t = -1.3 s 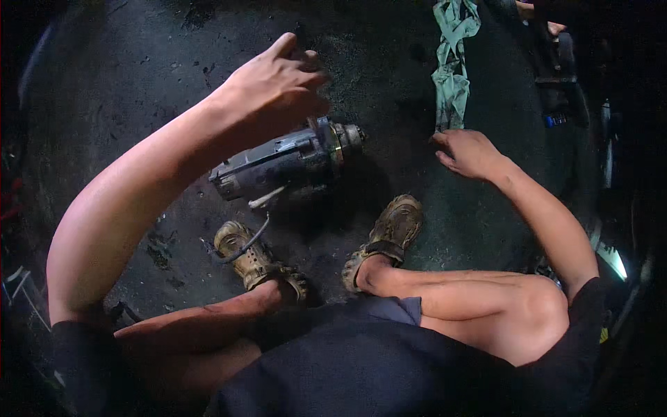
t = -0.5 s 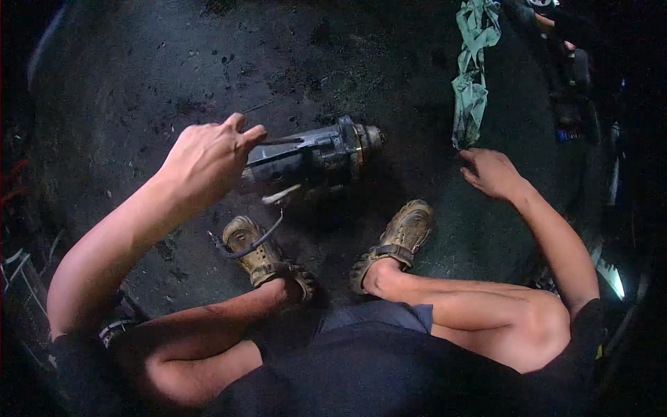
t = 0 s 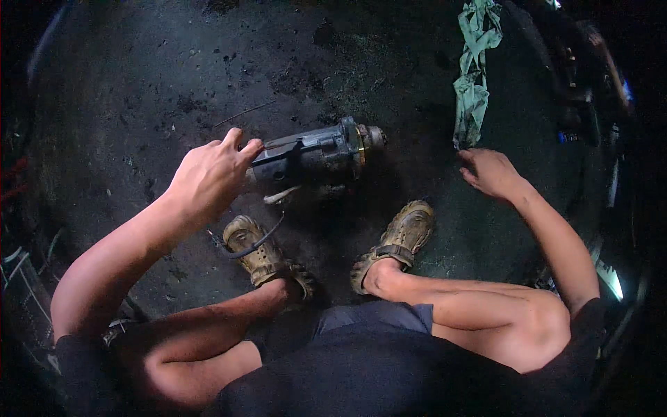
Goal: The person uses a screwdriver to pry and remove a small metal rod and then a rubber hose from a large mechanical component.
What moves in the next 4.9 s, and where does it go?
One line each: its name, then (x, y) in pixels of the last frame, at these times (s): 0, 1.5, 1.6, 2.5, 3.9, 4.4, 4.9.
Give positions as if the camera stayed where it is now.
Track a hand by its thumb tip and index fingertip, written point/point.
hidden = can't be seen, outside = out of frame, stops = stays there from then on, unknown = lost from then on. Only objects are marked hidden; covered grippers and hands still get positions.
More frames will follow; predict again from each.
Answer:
flat-blade metal screwdriver: (269, 147) (285, 143) (284, 144) (275, 132) (316, 141) hidden hidden
left hand: (234, 170)/(253, 146) (252, 161)/(274, 144) (253, 158)/(275, 143) (266, 139)/(280, 132) (299, 162)/(314, 138) (298, 172)/(312, 150) (313, 175)/(319, 155)

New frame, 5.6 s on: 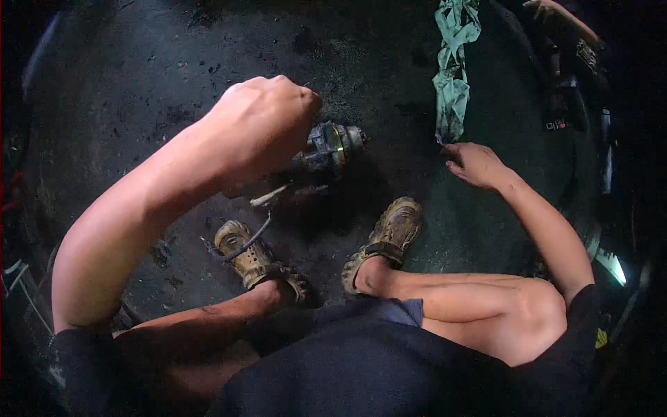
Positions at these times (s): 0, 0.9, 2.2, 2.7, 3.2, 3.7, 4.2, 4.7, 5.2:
left hand: (292, 124)/(294, 122) (319, 128)/(315, 124) (312, 122)/(308, 120) (248, 112)/(248, 106) (267, 129)/(268, 118) (277, 140)/(281, 130) stops

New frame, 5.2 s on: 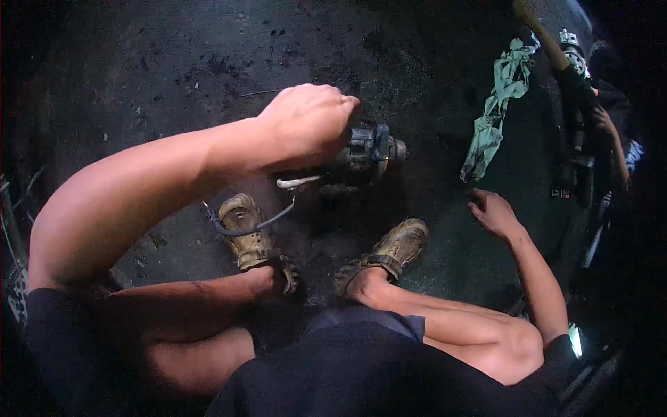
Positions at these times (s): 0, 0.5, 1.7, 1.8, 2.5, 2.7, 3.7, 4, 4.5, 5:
flat-blade metal screwdriver: hidden hidden hidden hidden hidden hidden hidden hidden (313, 111) (244, 69)
left hand: (333, 130)/(338, 115) (337, 124)/(341, 115) (344, 127)/(349, 114) (345, 130)/(350, 115) (353, 129)/(350, 122) (358, 129)/(351, 122) (352, 112)/(348, 106) (354, 109)/(356, 103) (277, 93)/(301, 89) (221, 96)/(240, 70)
right hand: (473, 206)/(473, 194) (473, 206)/(474, 192) (472, 206)/(473, 193) (471, 205)/(472, 192) (471, 205)/(471, 195) (472, 207)/(472, 195) (472, 205)/(471, 193) (472, 203)/(473, 191) (470, 198)/(471, 186) (477, 183)/(477, 174)

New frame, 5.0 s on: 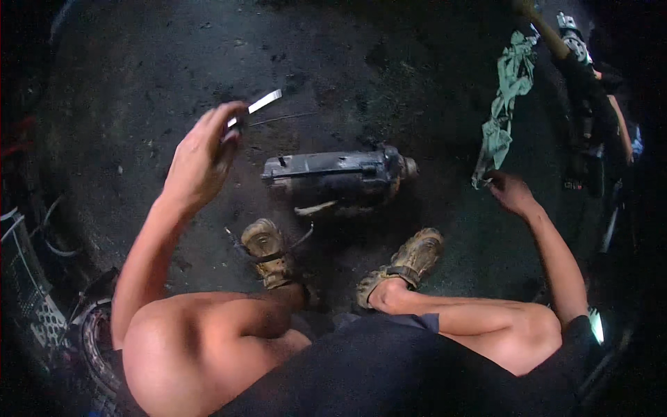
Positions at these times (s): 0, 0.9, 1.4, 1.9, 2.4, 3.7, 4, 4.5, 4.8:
flat-blade metal screwdriver: (250, 108) (223, 109) (229, 76) (226, 89) (224, 121) (211, 91) (215, 93) (251, 161) (259, 166)
left hand: (231, 138)/(246, 110) (210, 133)/(225, 101) (216, 94)/(227, 76) (218, 114)/(225, 89) (219, 133)/(220, 117) (205, 110)/(202, 93) (210, 112)/(206, 94) (241, 167)/(246, 152) (238, 173)/(249, 155)
right hand: (488, 187)/(488, 177) (478, 165)/(477, 153) (473, 166)/(473, 157) (472, 167)/(475, 157) (475, 170)/(475, 161) (478, 179)/(476, 171) (481, 179)/(480, 171) (482, 185)/(483, 176) (483, 185)/(485, 176)

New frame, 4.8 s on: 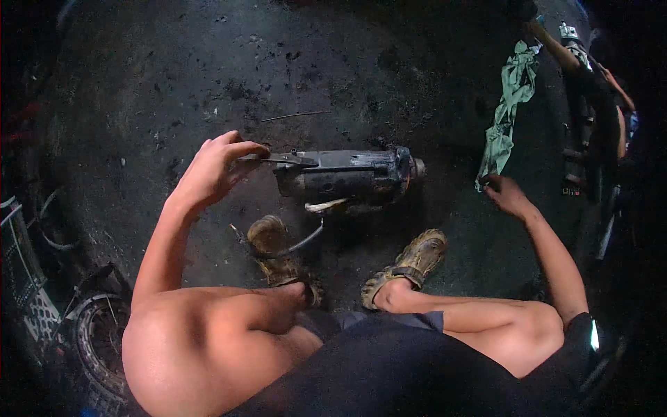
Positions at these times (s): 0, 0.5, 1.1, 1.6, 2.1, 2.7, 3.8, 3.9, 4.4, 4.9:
flat-blade metal screwdriver: (271, 161) (287, 154) (282, 165) (277, 184) (281, 188) (294, 176) (336, 164) (318, 164) (314, 153) (334, 152)
left hand: (248, 167)/(261, 150) (264, 156)/(275, 144) (253, 175)/(266, 154) (265, 198)/(262, 187) (272, 197)/(265, 191) (274, 184)/(267, 178) (318, 173)/(306, 165) (302, 171)/(291, 163) (307, 156)/(296, 147) (314, 150)/(320, 137)

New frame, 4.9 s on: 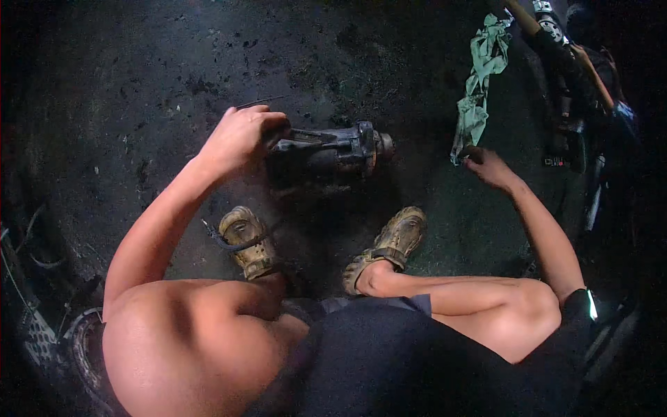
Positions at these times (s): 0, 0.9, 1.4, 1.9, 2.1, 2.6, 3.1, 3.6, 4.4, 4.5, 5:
flat-blade metal screwdriver: (298, 134) (290, 129) (296, 163) (305, 162) (303, 162) (304, 162) (299, 168) (289, 137) (299, 144) (300, 146) (289, 135)
left hand: (277, 134)/(284, 120) (283, 130)/(276, 125) (272, 187)/(275, 164) (281, 185)/(282, 168) (276, 186)/(282, 161) (285, 184)/(281, 165) (282, 183)/(277, 166) (276, 168)/(273, 146) (279, 145)/(283, 124) (280, 147)/(283, 127) (273, 141)/(277, 119)

